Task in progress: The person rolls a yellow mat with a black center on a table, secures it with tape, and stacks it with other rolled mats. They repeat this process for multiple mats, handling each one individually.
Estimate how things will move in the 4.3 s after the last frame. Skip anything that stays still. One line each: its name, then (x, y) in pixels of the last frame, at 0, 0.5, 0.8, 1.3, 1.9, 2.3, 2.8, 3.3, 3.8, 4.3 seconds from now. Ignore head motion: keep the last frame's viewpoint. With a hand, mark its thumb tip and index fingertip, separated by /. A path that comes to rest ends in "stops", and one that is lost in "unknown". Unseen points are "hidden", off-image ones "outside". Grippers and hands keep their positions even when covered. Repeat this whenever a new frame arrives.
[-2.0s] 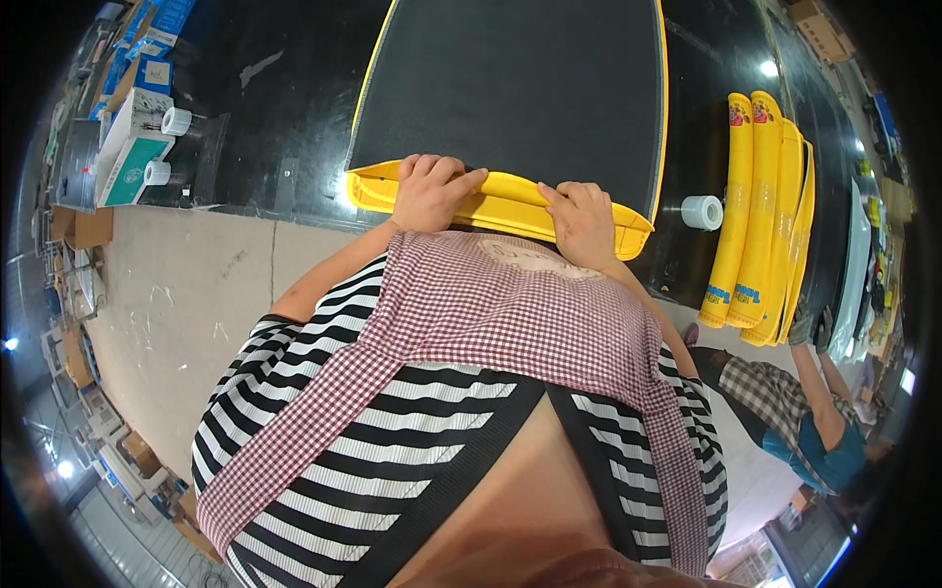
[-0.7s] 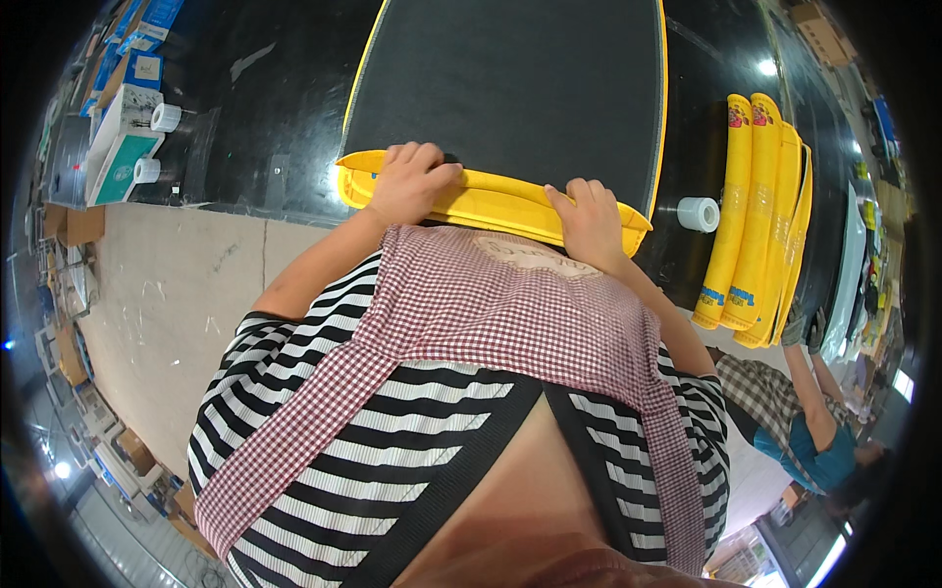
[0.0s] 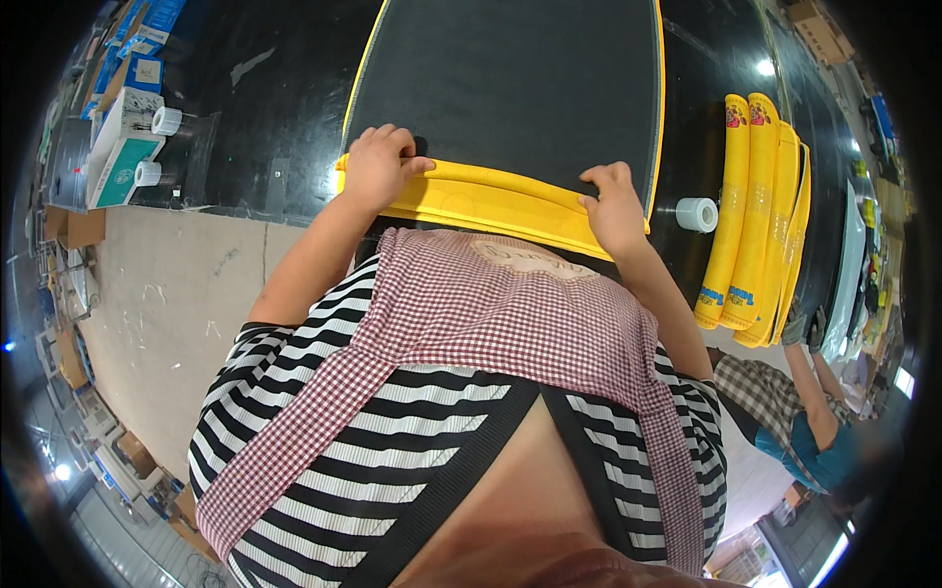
yellow mat with black backing: (503, 97) (505, 96) (505, 95) (511, 82) (535, 58) (549, 30) (544, 19) outside outside (511, 8)
left hand: (427, 159)/(406, 156) (416, 161)/(395, 156) (405, 167)/(401, 157) (401, 138)/(413, 123) (465, 110)/(449, 66) (460, 72)/(451, 36) (463, 116)/(459, 72) unknown
right hand: (584, 193)/(587, 181) (589, 203)/(606, 204) (599, 217)/(604, 205) (611, 193)/(606, 176) (579, 138)/(599, 105) (569, 140)/(575, 124) (543, 138)/(580, 98) (551, 72)/(578, 42) (549, 64)/(559, 58) (580, 97)/(593, 93)

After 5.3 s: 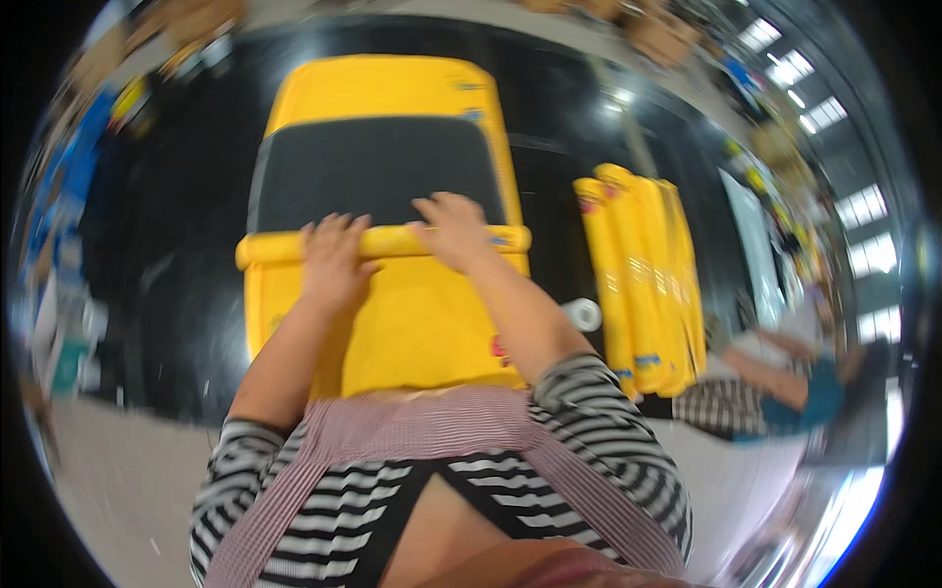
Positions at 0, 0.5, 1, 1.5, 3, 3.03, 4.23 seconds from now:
yellow mat with black backing: (383, 191) (387, 177) (384, 285) (388, 291) (387, 295) (386, 288) (386, 325)
left hand: (374, 263)/(365, 222) (368, 240)/(359, 209) (273, 340)/(259, 318) (238, 342)/(227, 326) (364, 340)/(349, 295) (362, 326)/(345, 282) (382, 349)/(378, 307)
right hand: (415, 225)/(423, 201) (414, 236)/(426, 209) (455, 352)/(460, 324) (498, 346)/(518, 322) (484, 278)/(512, 243) (474, 280)/(498, 240) (420, 348)/(425, 305)

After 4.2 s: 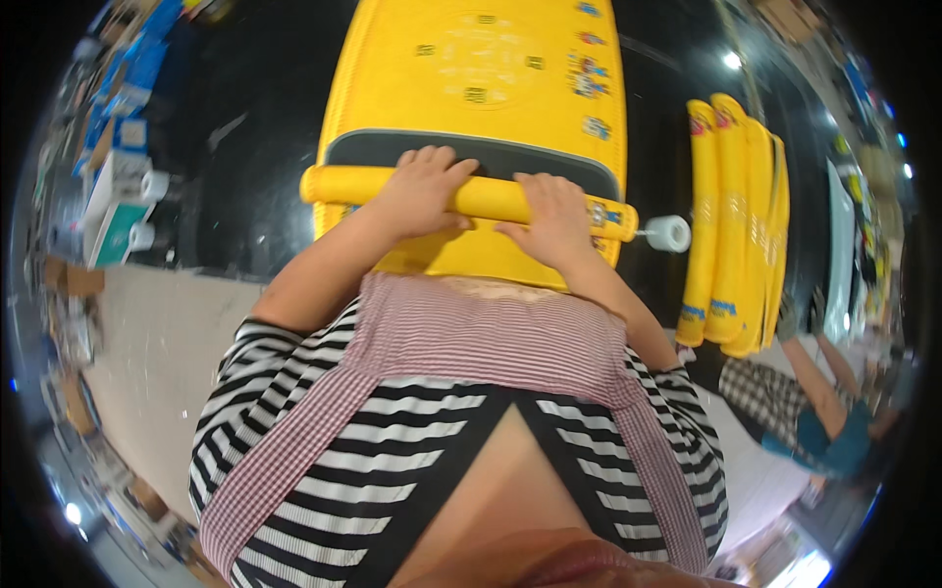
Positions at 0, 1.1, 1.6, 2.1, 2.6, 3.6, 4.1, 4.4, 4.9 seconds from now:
yellow mat with black backing: (478, 191) (511, 161) (503, 157) (510, 173) (515, 171) (508, 169) (488, 173) (485, 174) (480, 174)
left hand: (468, 214)/(474, 171) (457, 179)/(480, 137) (454, 173)/(477, 133) (471, 189)/(492, 146) (488, 190)/(501, 145) (487, 191)/(502, 149) (487, 200)/(504, 157) unknown
right hand: (508, 223)/(524, 179) (647, 225)/(644, 220) (636, 233)/(635, 226) (639, 247)/(641, 241) (640, 250)/(646, 250) (651, 251)/(653, 249) (652, 264)/(654, 261) (655, 265)/(655, 260) (664, 242)/(665, 231)

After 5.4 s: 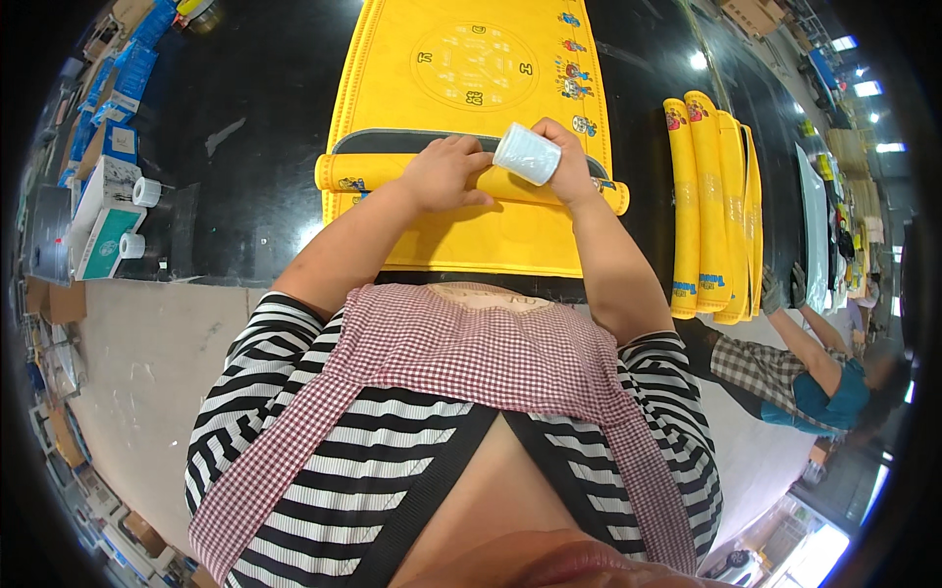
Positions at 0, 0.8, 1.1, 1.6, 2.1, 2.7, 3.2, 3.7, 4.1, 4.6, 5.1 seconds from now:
yellow mat with black backing: (474, 175) (475, 177) (471, 203) (471, 190) (469, 161) (469, 135) (471, 101) (466, 157) (465, 117) (477, 78) (464, 182)
roll of clear tape: (527, 154) (506, 185) (486, 262) (477, 216) (482, 199) (482, 192) (488, 73) (487, 204) (485, 102) (483, 109) (479, 230)
left hand: (486, 201)/(494, 152) (507, 176)/(508, 169) (488, 171)/(481, 162) (433, 216)/(448, 189) (442, 182)/(450, 145) (444, 161)/(462, 107) (453, 117)/(461, 80) (445, 171)/(450, 136) (451, 126)/(453, 107) (458, 90)/(458, 67) (450, 198)/(455, 155)
right hand: (524, 145)/(525, 146) (495, 170)/(505, 134) (479, 232)/(509, 164) (488, 206)/(495, 146) (479, 193)/(487, 124) (472, 186)/(476, 126) (478, 82)/(482, 74) (480, 189)/(471, 157) (475, 109)/(478, 91) (476, 116)/(474, 82) (473, 211)/(470, 178)

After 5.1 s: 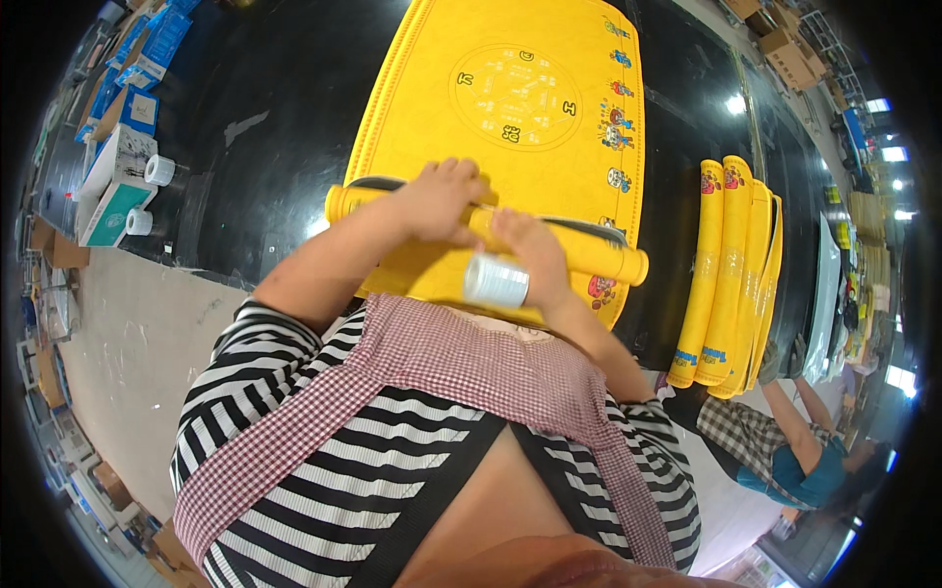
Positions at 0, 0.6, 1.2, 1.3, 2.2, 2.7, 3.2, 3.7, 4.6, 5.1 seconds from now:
yellow mat with black backing: (489, 228) (506, 121) (517, 117) (537, 148) (754, 267) (754, 279) stops
yellow mat with black backing: (508, 143) (508, 143) (508, 143) (508, 143) (508, 143) (508, 143) (489, 168) (509, 166) (562, 62) (502, 122)
roll of clear tape: (496, 281) (526, 131) (552, 230) (564, 232) (734, 310) (662, 307) (668, 313) stops
left hand: (471, 237)/(484, 191) (494, 141)/(505, 98) (517, 137)/(504, 109) (541, 156)/(515, 138) (406, 291)/(428, 272) (412, 299)/(427, 270) (400, 285)/(410, 259) (369, 214)/(377, 214) outside (354, 152)/(338, 126)
right hand: (493, 256)/(496, 222) (517, 140)/(517, 115) (528, 233)/(524, 208) (544, 226)/(537, 201) (730, 305)/(734, 296) (671, 294)/(676, 277) (617, 271)/(634, 263) (628, 256)/(621, 253) unknown

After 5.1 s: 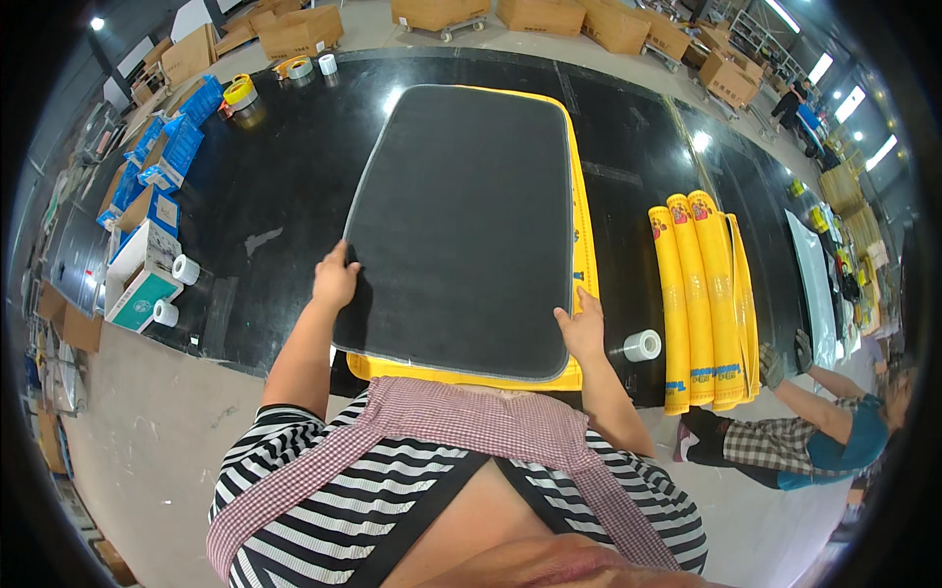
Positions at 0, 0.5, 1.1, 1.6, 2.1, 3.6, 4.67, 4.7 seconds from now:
yellow mat with black backing: (464, 220) (460, 225) (474, 232) (474, 237) (468, 241) (465, 278) stops
left hand: (354, 264)/(339, 242) (354, 277)/(341, 278) (378, 346)/(381, 345) (355, 295)/(363, 281) (443, 311)/(439, 282) (438, 341)/(440, 335) (418, 332)/(422, 325) (419, 330)/(418, 325)
right hand: (557, 309)/(580, 284) (569, 299)/(577, 275) (591, 349)/(581, 346) (605, 313)/(594, 294) (519, 313)/(520, 285) (513, 348)/(513, 343) (539, 350)/(524, 339) (539, 347)/(528, 336)

